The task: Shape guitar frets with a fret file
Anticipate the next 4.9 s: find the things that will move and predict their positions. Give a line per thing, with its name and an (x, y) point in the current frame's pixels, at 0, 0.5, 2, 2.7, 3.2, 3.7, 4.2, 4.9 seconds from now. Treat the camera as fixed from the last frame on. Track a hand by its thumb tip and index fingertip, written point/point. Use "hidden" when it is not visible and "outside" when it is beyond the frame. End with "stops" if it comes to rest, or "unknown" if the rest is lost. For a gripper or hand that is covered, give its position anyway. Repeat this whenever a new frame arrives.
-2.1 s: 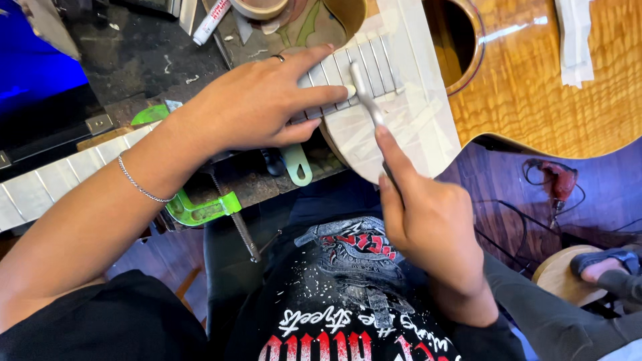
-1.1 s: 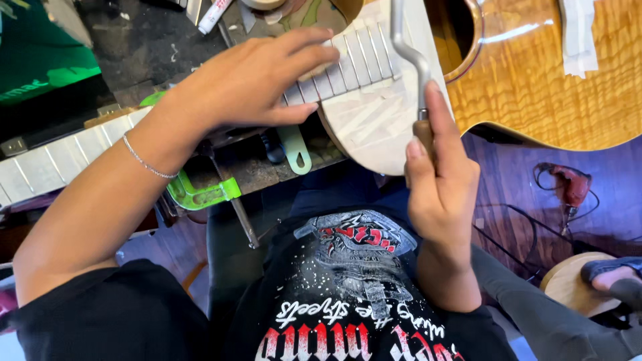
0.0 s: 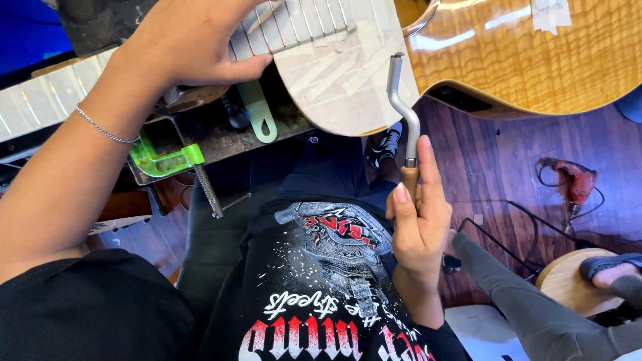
metal fret file with wooden handle: (413, 138) (400, 138) (346, 43) (327, 49) (322, 43) (326, 59) (325, 49) (342, 24)
right hand: (401, 187)/(426, 142) (385, 185)/(409, 146) (358, 86)/(356, 43) (339, 110)/(334, 61) (329, 106)/(326, 55) (333, 119)/(330, 73) (334, 115)/(329, 64) (345, 82)/(357, 36)

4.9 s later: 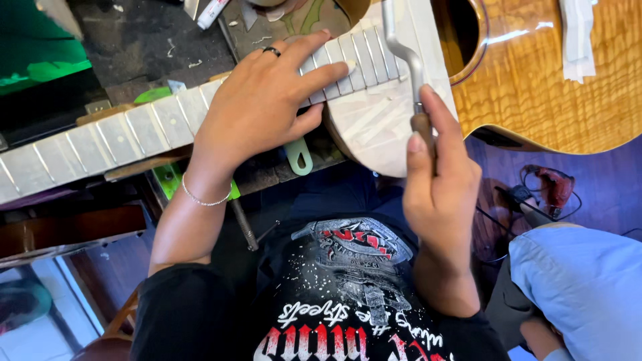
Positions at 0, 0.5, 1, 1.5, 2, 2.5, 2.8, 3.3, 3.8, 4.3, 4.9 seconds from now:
metal fret file with wooden handle: (417, 85) (454, 128) (400, 108) (384, 97) (405, 94) (385, 96) (383, 99) (378, 90) (385, 110) (380, 91) (376, 87)
left hand: (317, 104)/(341, 69) (318, 102)/(331, 45) (318, 99)/(342, 65) (320, 100)/(342, 67) (318, 102)/(343, 64) (321, 101)/(344, 68) stops
right hand: (419, 139)/(430, 95) (453, 182)/(464, 141) (409, 158)/(411, 118) (391, 151)/(390, 108) (418, 140)/(416, 100) (394, 153)/(391, 108) (389, 157)/(389, 111) (382, 147)/(383, 99) (390, 167)/(392, 123) (385, 150)/(386, 103) (381, 146)/(382, 99)

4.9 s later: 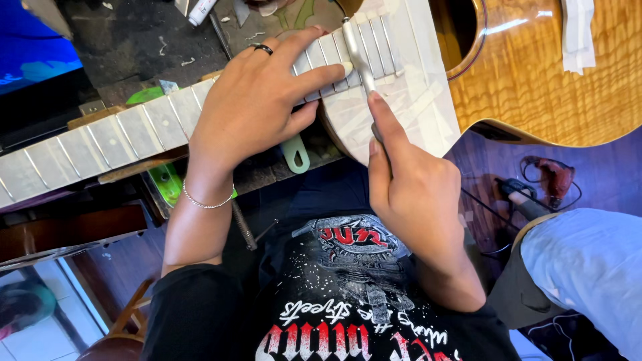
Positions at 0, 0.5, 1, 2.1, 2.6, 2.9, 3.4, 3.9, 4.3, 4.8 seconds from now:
metal fret file with wooden handle: (369, 86) (412, 80) (401, 107) (391, 103) (392, 119) (395, 125) (387, 96) (422, 99) stops
right hand: (376, 146)/(376, 98) (415, 135)/(423, 93) (409, 163)/(411, 123) (397, 163)/(399, 117) (396, 173)/(399, 135) (400, 180)/(403, 141) (389, 152)/(391, 107) (427, 155)/(432, 115) stops

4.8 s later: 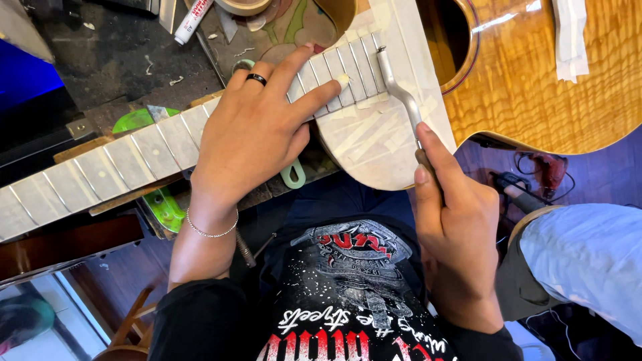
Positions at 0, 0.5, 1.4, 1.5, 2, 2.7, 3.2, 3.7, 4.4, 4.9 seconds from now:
metal fret file with wooden handle: (414, 114) (408, 115) (430, 113) (427, 120) (414, 137) (392, 117) (398, 125) (410, 145) (401, 150) (409, 148)
right hand: (423, 172)/(425, 131) (416, 171)/(418, 128) (436, 167)/(441, 127) (434, 172)/(438, 133) (423, 188)/(426, 151) (399, 174)/(400, 131) (407, 181)/(407, 139) (419, 198)/(419, 160) (409, 204)/(410, 167) (417, 201)/(420, 164)

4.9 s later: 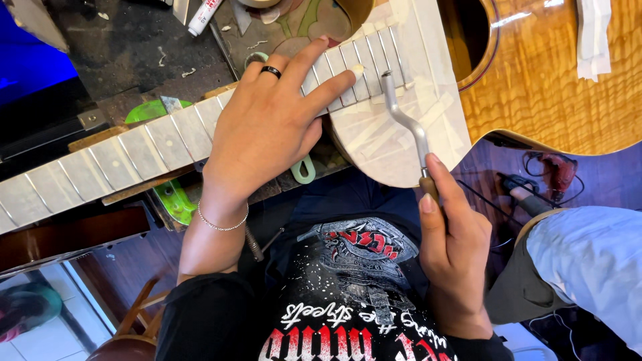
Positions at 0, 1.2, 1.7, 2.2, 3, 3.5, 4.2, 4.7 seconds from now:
metal fret file with wooden handle: (422, 145) (404, 145) (385, 155) (381, 153) (370, 129) (371, 124) (362, 108) (366, 113)
left hand: (310, 115)/(345, 76) (318, 113)/(338, 95) (321, 112)/(340, 107) (316, 113)/(338, 107) (311, 119)/(337, 99) stops
right hand: (430, 200)/(433, 162) (413, 199)/(413, 160) (394, 211)/(396, 173) (389, 212)/(391, 169) (378, 190)/(377, 143) (379, 184)/(379, 139) (372, 171)/(368, 119) (377, 175)/(374, 128)

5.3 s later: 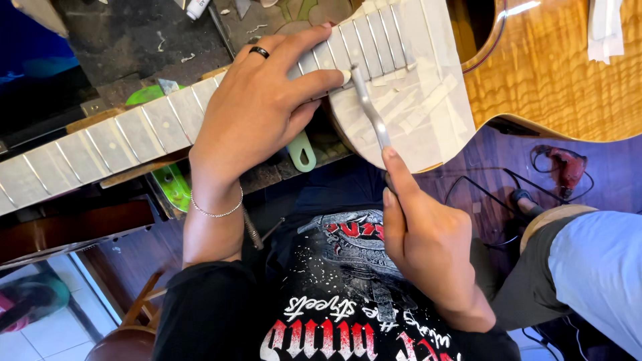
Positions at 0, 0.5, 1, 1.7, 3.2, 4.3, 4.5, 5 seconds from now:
metal fret file with wooden handle: (383, 137) (380, 138) (399, 124) (381, 143) (358, 82) (362, 88) (375, 126) (364, 94)
left hand: (312, 98)/(336, 81) (319, 99)/(336, 80) (309, 106)/(316, 37) (313, 106)/(319, 38) (311, 98)/(326, 86) (269, 135)/(233, 46) (273, 130)/(245, 51) (313, 93)/(324, 71)
right hand: (391, 194)/(392, 156) (387, 194)/(390, 154) (407, 175)/(411, 138) (388, 197)/(389, 161) (369, 149)/(366, 101) (371, 154)/(369, 107) (382, 186)/(382, 141) (373, 156)/(372, 110)

